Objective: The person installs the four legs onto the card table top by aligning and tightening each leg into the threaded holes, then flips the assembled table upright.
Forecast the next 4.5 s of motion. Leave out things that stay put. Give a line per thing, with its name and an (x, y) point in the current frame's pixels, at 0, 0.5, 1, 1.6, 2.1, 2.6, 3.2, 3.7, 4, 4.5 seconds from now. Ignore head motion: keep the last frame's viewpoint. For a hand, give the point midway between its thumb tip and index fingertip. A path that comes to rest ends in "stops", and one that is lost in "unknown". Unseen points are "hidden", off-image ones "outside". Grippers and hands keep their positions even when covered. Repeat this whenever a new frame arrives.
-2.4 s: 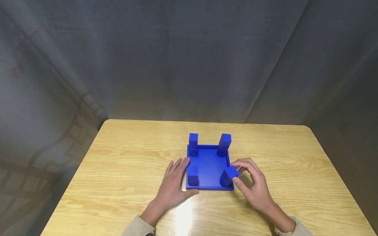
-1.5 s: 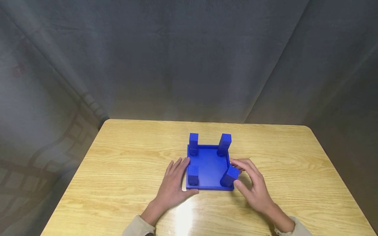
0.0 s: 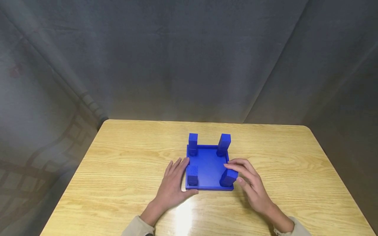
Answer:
right hand: (235, 172) (233, 174) (239, 169) (234, 173) (234, 174) (235, 175) (232, 175) (229, 177) (228, 178) (227, 180)

